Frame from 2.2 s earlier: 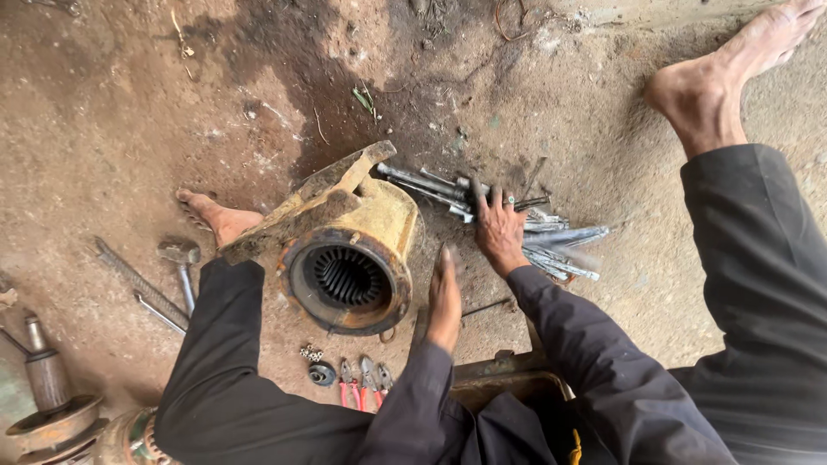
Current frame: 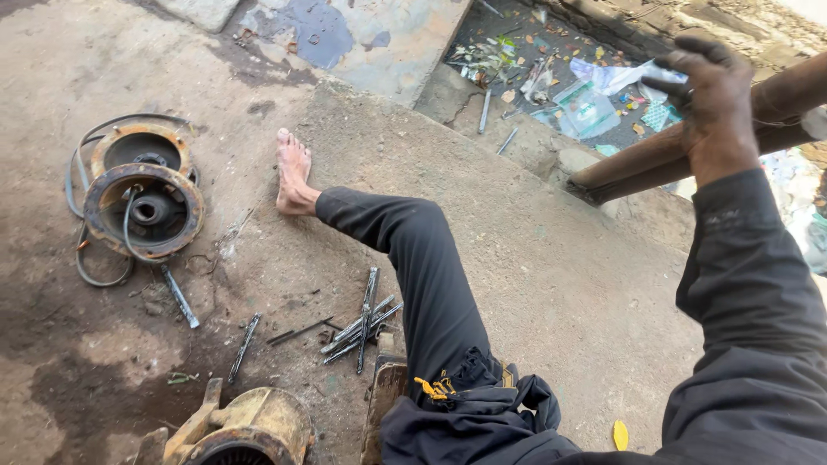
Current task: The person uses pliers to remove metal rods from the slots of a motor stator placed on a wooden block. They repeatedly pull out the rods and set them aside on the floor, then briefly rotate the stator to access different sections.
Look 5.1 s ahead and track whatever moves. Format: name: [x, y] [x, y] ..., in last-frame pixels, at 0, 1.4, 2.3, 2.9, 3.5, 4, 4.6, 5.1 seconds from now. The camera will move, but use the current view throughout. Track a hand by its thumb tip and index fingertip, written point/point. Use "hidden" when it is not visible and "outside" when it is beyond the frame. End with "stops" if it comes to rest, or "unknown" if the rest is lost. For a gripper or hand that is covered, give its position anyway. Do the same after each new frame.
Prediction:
small bundle of metal strips: [363, 324] [371, 327] [335, 328] [251, 329] [315, 333] [322, 348] [322, 204] hidden
left hand: [271, 442]/[286, 430] outside [370, 387]/[370, 386] [361, 378]/[362, 384] [321, 368]/[322, 361] [337, 412]/[345, 402] [331, 411]/[339, 400] [322, 401]/[333, 398]
right hand: [672, 52]/[673, 31] [365, 343]/[338, 324] [322, 337]/[319, 323] [235, 350]/[221, 344] [315, 355]/[278, 343] [296, 352]/[288, 343] [257, 177]/[267, 174] [224, 173]/[233, 163]

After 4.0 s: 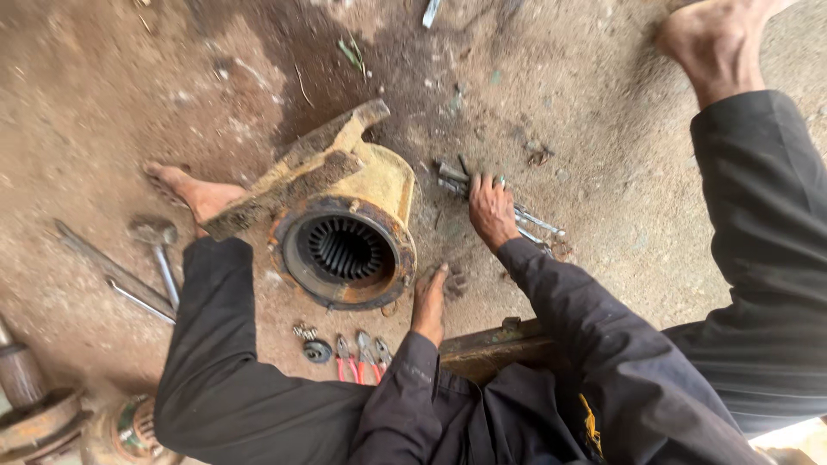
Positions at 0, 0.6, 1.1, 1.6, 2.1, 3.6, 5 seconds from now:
small bundle of metal strips: [498, 207] outside hidden hidden hidden hidden hidden
bunch of copper wire scraps: hidden hidden hidden hidden [543, 247] [584, 236] [584, 176]
left hand: [444, 264]/[453, 260] [445, 262]/[454, 256] [440, 236]/[441, 236] [427, 284]/[427, 269] [442, 286]/[449, 278] [500, 271]/[498, 262] [505, 240]/[495, 240]
right hand: [477, 179]/[477, 159] outside outside [764, 161]/[784, 123] [544, 255]/[554, 236] [547, 238]/[588, 225] [571, 159]/[576, 153]

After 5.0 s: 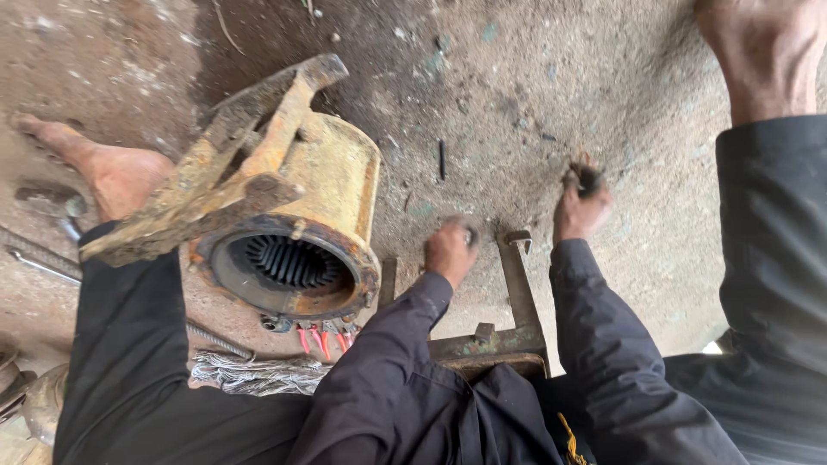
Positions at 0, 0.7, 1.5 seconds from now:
bunch of copper wire scraps: [583, 171] [564, 123] outside
left hand: [483, 227]/[473, 226] [449, 135]/[443, 136] outside
right hand: [571, 149]/[578, 141] [552, 92]/[560, 95] outside

